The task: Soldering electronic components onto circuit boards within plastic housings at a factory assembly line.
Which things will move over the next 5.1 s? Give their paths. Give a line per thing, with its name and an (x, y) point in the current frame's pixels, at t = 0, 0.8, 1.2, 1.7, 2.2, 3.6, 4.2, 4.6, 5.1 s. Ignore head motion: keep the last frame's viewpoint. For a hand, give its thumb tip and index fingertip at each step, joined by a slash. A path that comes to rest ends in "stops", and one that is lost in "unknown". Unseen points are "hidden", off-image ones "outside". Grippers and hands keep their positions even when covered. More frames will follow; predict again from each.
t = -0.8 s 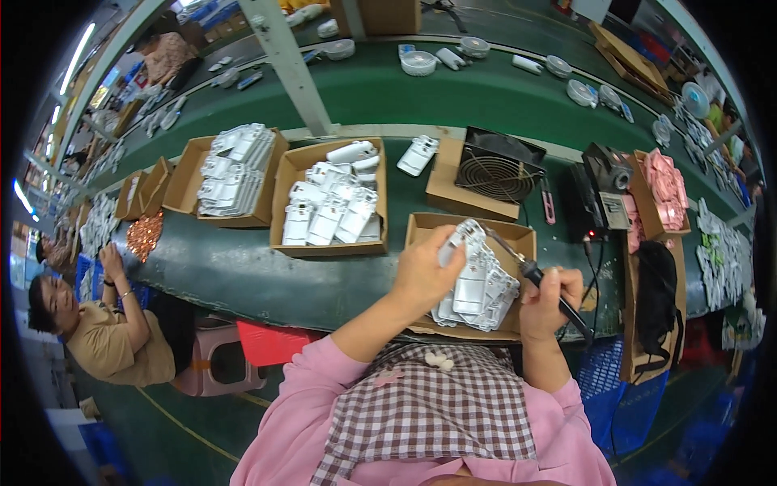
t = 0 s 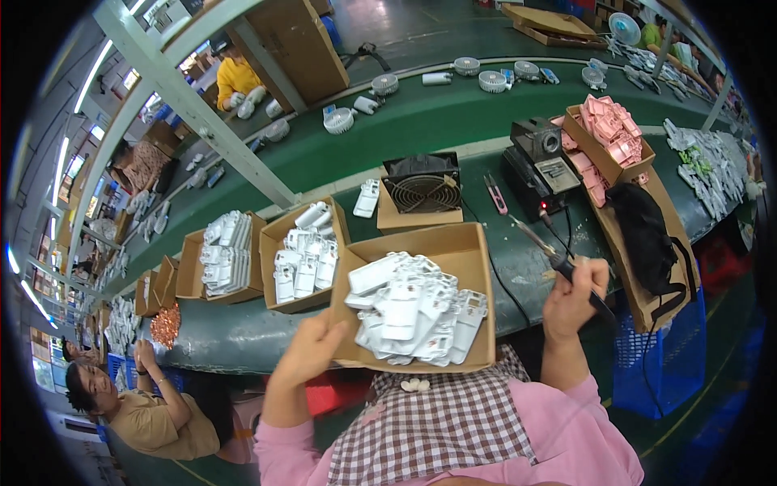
cardboard box filled with white housings: (415, 299) (357, 114) (368, 125) (315, 142) stops
soldering iron: (561, 262) (612, 197) (613, 193) (608, 188) (605, 194) (591, 285) (567, 282) (579, 298) (600, 259)
empty shallow cardboard box: (192, 264) (192, 264) (192, 264) (192, 264) (192, 264) (437, 297) (434, 289) stops
left hand: (346, 325)/(347, 321) (331, 134)/(338, 142) (345, 151)/(340, 154) (305, 189)/(305, 175) (210, 309)/(201, 285) (387, 353)/(389, 334) unknown
right hand: (584, 261)/(582, 274) (620, 197)/(618, 203) (619, 190)/(616, 197) (617, 177)/(613, 188) (621, 191)/(611, 196) (601, 290)/(599, 292) (581, 285)/(579, 286) (592, 301)/(590, 304) (612, 261)/(611, 265)

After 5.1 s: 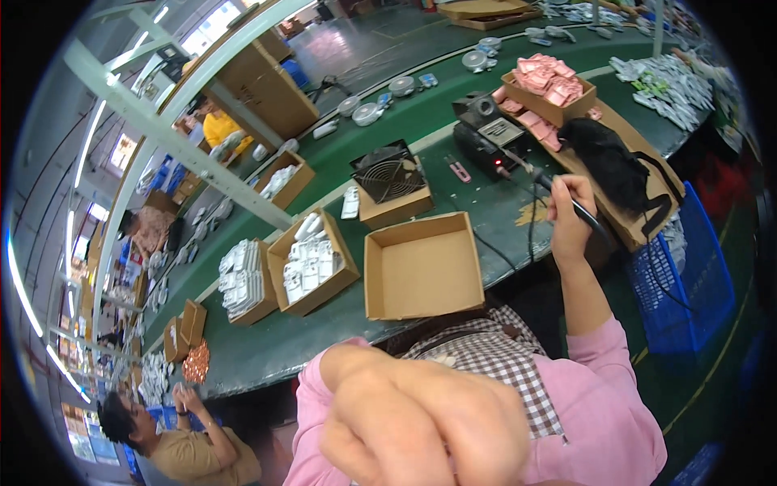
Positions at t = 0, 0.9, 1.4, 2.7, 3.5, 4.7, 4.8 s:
soldering iron: (546, 182) (514, 114) (500, 106) hidden hidden hidden hidden
black plastic holder tray: hidden hidden hidden outside (257, 66) (385, 127) (385, 132)
left hand: outside (394, 330)/(392, 325) (377, 300)/(360, 285) (377, 294)/(357, 278) (254, 255)/(237, 237) (358, 151)/(368, 110) (366, 155)/(374, 114)
right hand: (557, 180)/(559, 185) (506, 109)/(510, 116) (498, 100)/(502, 107) outside (291, 77)/(283, 52) (414, 172)/(409, 143) (417, 179)/(409, 152)

